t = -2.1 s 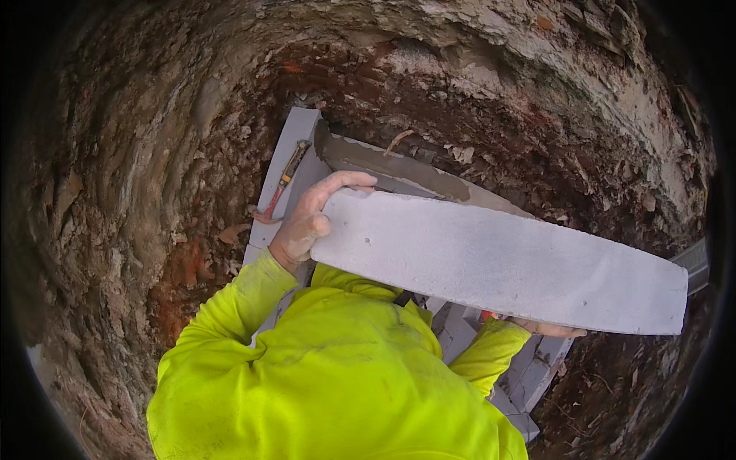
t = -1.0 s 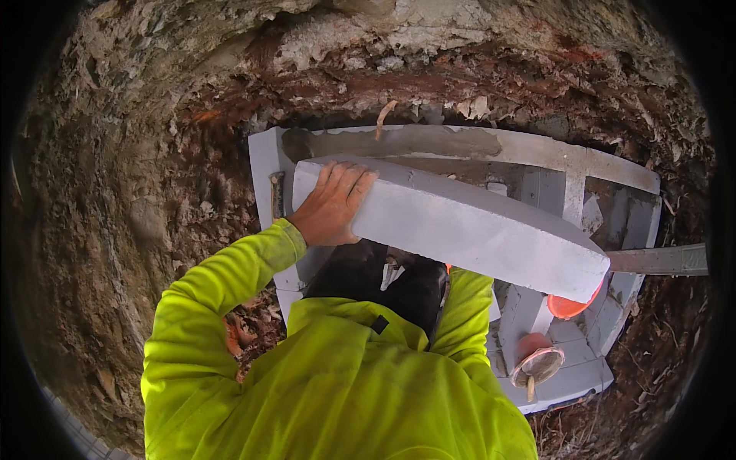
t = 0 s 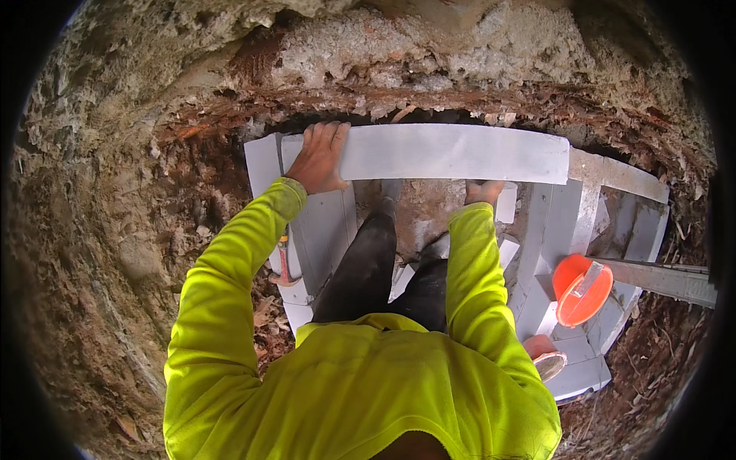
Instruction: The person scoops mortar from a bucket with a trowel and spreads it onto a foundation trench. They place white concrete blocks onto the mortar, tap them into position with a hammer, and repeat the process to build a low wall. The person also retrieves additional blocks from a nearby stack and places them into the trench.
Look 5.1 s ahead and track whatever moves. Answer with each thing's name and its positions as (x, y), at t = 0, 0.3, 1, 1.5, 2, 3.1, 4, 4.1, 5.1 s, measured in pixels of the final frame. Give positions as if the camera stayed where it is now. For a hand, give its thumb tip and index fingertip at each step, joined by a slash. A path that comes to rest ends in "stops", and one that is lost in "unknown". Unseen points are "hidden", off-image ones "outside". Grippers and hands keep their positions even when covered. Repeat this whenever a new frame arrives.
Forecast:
long white concrete block: (431, 152) (425, 149) (415, 141) (421, 140) (422, 146) (424, 149) (432, 152) (433, 151) (406, 147)
left hand: (344, 180)/(346, 122) (343, 174)/(345, 121) (293, 154)/(284, 121) (288, 146)/(281, 118) (289, 160)/(285, 125) (282, 167)/(289, 120) (273, 168)/(283, 119) stops
right hand: (504, 165)/(496, 156) (538, 188)/(533, 184) (560, 158)/(550, 155) (560, 161)/(548, 159) (561, 159)/(544, 162) (559, 161)/(545, 164) (555, 147)/(550, 136) (556, 147)/(554, 135) (395, 162)/(392, 166)

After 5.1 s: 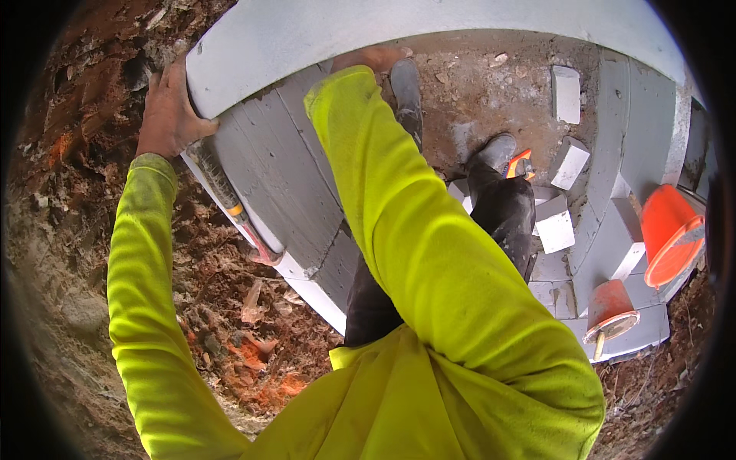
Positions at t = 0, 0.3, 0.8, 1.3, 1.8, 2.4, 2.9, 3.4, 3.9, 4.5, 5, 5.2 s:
long white concrete block: (403, 16) (397, 22) outside stops
red claw hammer: (236, 212) (236, 212) (236, 212) (308, 256) (646, 226) (613, 141) (683, 108) (699, 192) (204, 101) (208, 107) (433, 268) (416, 270)
left hand: (206, 114)/(188, 48) (208, 116)/(192, 49) (204, 161)/(176, 157) (318, 250)/(303, 228) (377, 30)/outside (345, 0)/(274, 2) (381, 9)/outside (438, 13)/outside (267, 128)/(221, 123) (271, 138)/(227, 119) (373, 158)/(395, 211) (367, 187)/(391, 229)
right hand: (399, 48)/(398, 55) (392, 40)/(391, 45) (575, 187)/(571, 182) (359, 279)/(322, 254) (623, 229)/(612, 218) (590, 120)/(572, 110) (670, 114)/(650, 101) (667, 208)/(666, 187) (295, 105)/(247, 49) (283, 126)/(267, 65) (678, 304)/(679, 290) (678, 223)/(676, 217)

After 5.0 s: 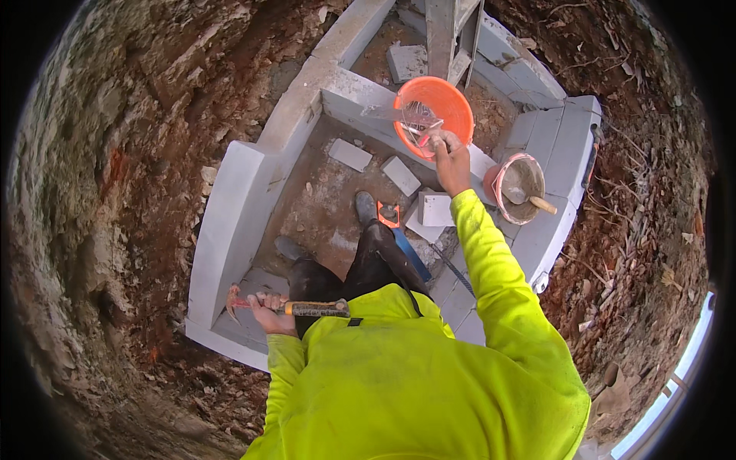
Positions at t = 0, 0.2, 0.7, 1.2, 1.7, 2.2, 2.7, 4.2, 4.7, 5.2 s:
red claw hammer: (287, 307) (300, 317) (328, 325) (322, 310) (277, 292) (215, 327) (192, 312) (212, 288) (181, 339) (182, 350)
metal nail: hidden hidden hidden (443, 93) (360, 196) (249, 349) (199, 342) stops
left hand: (247, 294)/(260, 301) (262, 304)/(276, 309) (292, 324)/(305, 322) (289, 311)/(302, 306) (246, 291)/(257, 274) (257, 341)/(249, 336) (201, 337)/(202, 335) (209, 332)/(207, 329) (202, 333)/(201, 332) (199, 330)/(198, 329)
right hand: (435, 139)/(429, 136) (431, 103)/(429, 103) (415, 114)/(415, 110) (447, 80)/(445, 87) (321, 306)/(318, 302) (251, 336)/(246, 337) (206, 315)/(193, 311) (223, 292)/(216, 283) (187, 333)/(178, 338) (183, 340)/(179, 351)

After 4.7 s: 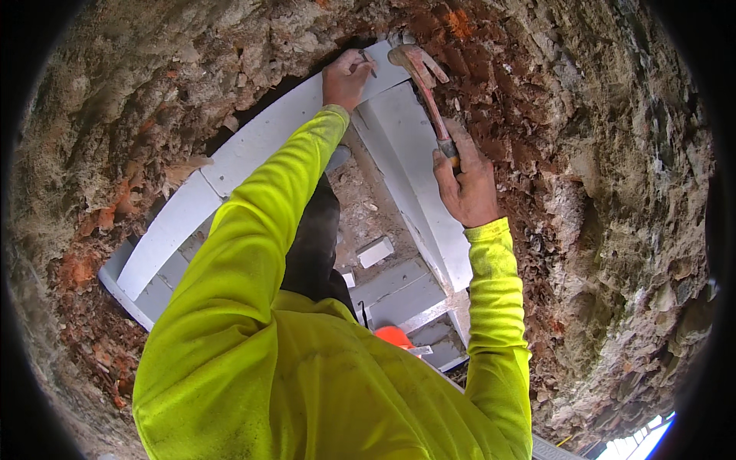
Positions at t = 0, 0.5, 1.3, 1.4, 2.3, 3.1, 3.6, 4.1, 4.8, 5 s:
red claw hammer: (438, 124) (415, 82) (404, 71) (404, 81) (402, 75) (399, 76) (404, 84) (411, 102) (440, 197) (442, 197)
left hand: (367, 64)/(368, 63) (376, 66)/(375, 62) (376, 69)/(372, 69) (375, 68)/(372, 68) (375, 94)/(337, 62) (378, 104)/(330, 65) (377, 104)/(330, 66) (375, 103)/(329, 64) (354, 93)/(314, 55) (342, 77)/(303, 43)
right hand: (439, 157)/(444, 120) (428, 113)/(422, 76) (418, 104)/(414, 69) (417, 110)/(413, 79) (417, 105)/(414, 71) (414, 104)/(412, 69) (417, 110)/(411, 79) (417, 130)/(419, 98) (428, 215)/(434, 193) (433, 207)/(441, 189)

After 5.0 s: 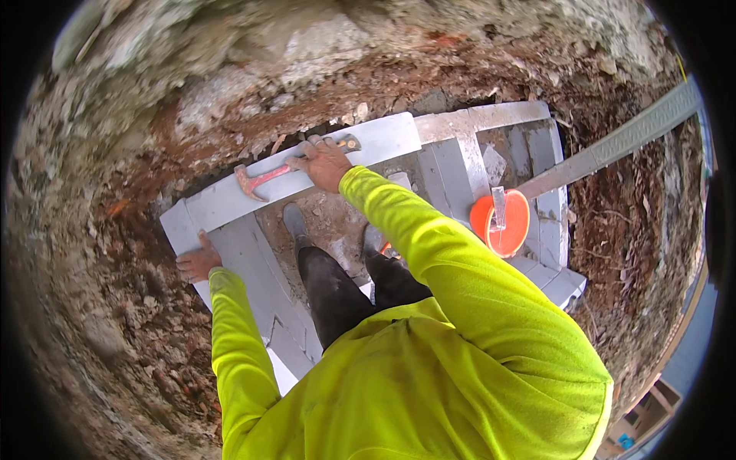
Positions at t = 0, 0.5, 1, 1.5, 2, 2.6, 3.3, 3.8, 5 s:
red claw hammer: (290, 167) (308, 155) stops
left hand: (201, 232)/(175, 261) (347, 248)/(343, 220) (411, 155)/(403, 130) (493, 138)/(492, 115) (474, 135)/(473, 112) (488, 152)/(496, 134) (459, 172)/(471, 149) (453, 197)/(468, 183) (410, 154)/(402, 129)
right hand: (307, 170)/(291, 159) (433, 243)/(442, 228) (427, 308)/(422, 306) (395, 305)/(384, 303) (398, 307)/(386, 306) (396, 304)/(383, 305) (405, 305)/(392, 306) (422, 300)/(409, 301) (420, 320)/(409, 319)

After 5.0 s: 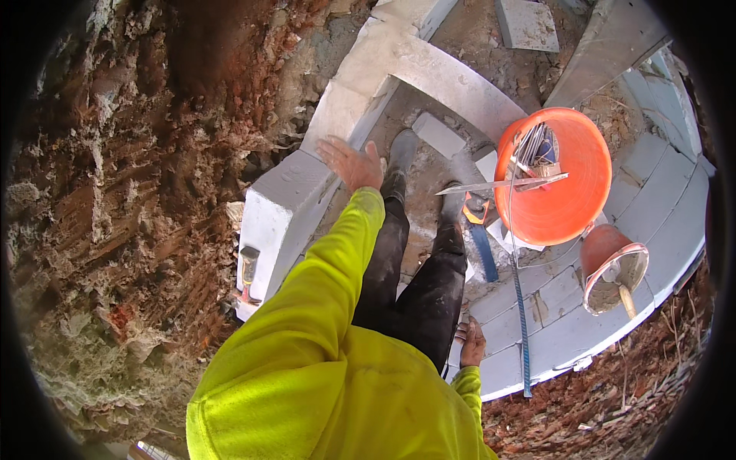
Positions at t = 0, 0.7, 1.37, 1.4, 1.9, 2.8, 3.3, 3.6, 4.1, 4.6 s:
orange bucket of nails and tools: (552, 177) (554, 177) (577, 188) (579, 189) (594, 201) (601, 203) stops
small reddish mortar bucket: (614, 271) (614, 271) (614, 271) (614, 271) (614, 271) (576, 345) (472, 403) (371, 419) (298, 335) (358, 320)
wooden-handled trowel: (622, 289) (622, 289) (622, 289) (622, 289) (611, 280) (554, 362) (506, 359) (406, 364) (397, 332) (437, 26)
left hand: (366, 135)/(326, 125) (506, 197)/(493, 167) (521, 187)/(519, 165) (523, 189)/(522, 166) (544, 196)/(538, 182) (563, 339)/(563, 333) (433, 413)/(415, 403) (306, 419)/(306, 406) (240, 340)/(255, 353) (305, 356)/(321, 367)
right hand: (473, 326)/(470, 317) (514, 302)/(520, 287) (562, 314)/(569, 310) (570, 314)/(578, 312) (612, 296)/(619, 289) (549, 385)/(561, 376) (519, 382)/(534, 370) (427, 393)/(429, 373) (421, 369)/(409, 345) (450, 71)/(462, 61)

